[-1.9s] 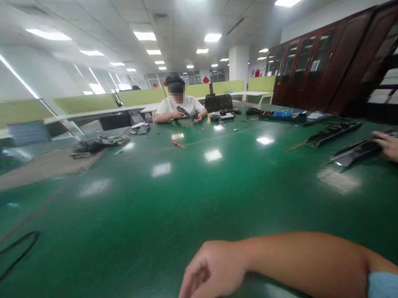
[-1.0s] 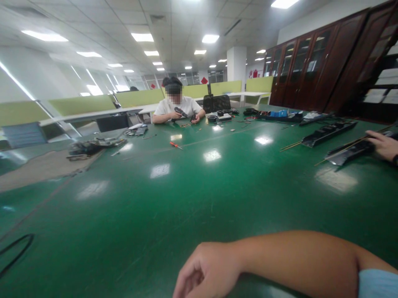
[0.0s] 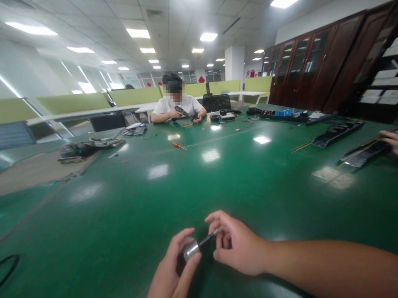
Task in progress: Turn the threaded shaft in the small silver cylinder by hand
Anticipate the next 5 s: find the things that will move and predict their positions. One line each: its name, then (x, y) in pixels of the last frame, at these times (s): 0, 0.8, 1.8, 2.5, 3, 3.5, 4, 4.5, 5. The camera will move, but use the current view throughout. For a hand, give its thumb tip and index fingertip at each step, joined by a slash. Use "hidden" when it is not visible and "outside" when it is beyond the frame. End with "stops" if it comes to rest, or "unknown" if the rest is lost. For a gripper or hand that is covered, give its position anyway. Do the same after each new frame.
small silver cylinder with dark threaded shaft: (198, 245) (204, 247) (206, 248) stops
left hand: (194, 252)/(193, 234) (200, 255)/(203, 245) stops
right hand: (216, 260)/(206, 226) (214, 262)/(204, 242) (214, 256)/(208, 250) (214, 258)/(210, 251) (215, 257)/(213, 251) stops

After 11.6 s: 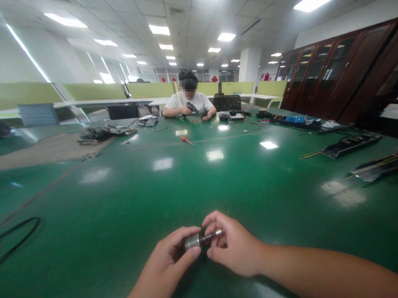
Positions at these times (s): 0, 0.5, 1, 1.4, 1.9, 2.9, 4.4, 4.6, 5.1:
left hand: (201, 246)/(204, 231) (200, 246)/(203, 231) (200, 245)/(204, 233) (199, 246)/(203, 234) (198, 244)/(202, 233) (198, 245)/(200, 233) (195, 244)/(197, 233) stops
right hand: (211, 257)/(204, 231) (207, 253)/(205, 243) (208, 251)/(209, 241) (207, 251)/(209, 241) (206, 248)/(208, 241) (208, 246)/(210, 240) stops

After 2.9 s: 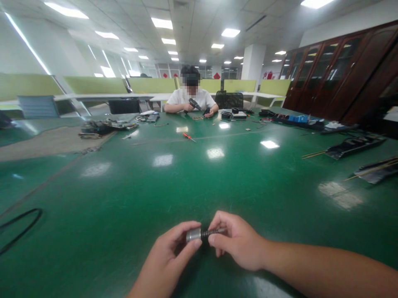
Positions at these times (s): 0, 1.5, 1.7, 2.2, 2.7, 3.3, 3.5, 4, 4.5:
small silver cylinder with dark threaded shaft: (203, 234) (201, 235) (200, 235) (199, 235) (198, 235) (196, 235) (197, 235) (193, 233) (190, 231)
left hand: (200, 241)/(202, 229) (197, 240)/(199, 229) (196, 240)/(198, 229) (196, 240)/(198, 230) (195, 240)/(197, 229) (194, 239)/(195, 228) (194, 239)/(196, 229) (190, 238)/(190, 228) (187, 233)/(186, 224)
right hand: (210, 242)/(212, 236) (209, 238)/(213, 235) (209, 238)/(212, 235) (209, 239)/(212, 235) (209, 240)/(212, 235) (209, 237)/(214, 234) (209, 237)/(214, 235) (210, 234)/(214, 233) (213, 226)/(216, 230)

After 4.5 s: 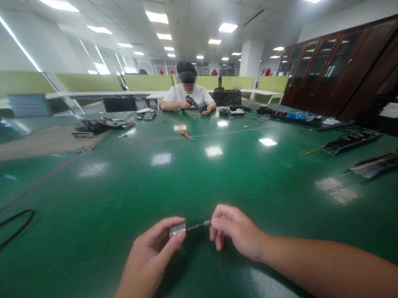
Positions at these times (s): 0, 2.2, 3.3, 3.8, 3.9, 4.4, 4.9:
small silver cylinder with dark threaded shaft: (187, 228) hidden hidden hidden hidden (201, 227) (204, 237)
right hand: (210, 223)/(213, 228) outside outside outside outside (208, 250)/(206, 215) (213, 250)/(207, 238)

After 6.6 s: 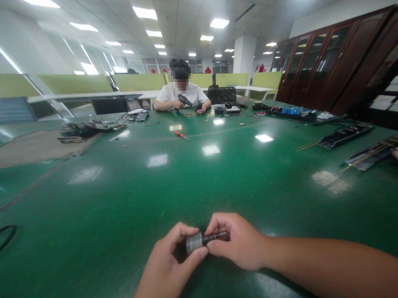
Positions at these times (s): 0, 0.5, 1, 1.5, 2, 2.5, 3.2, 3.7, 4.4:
right hand: (208, 251)/(210, 241) (208, 250)/(209, 242) (208, 247)/(211, 240) (208, 247)/(211, 240) (209, 246)/(211, 239) stops

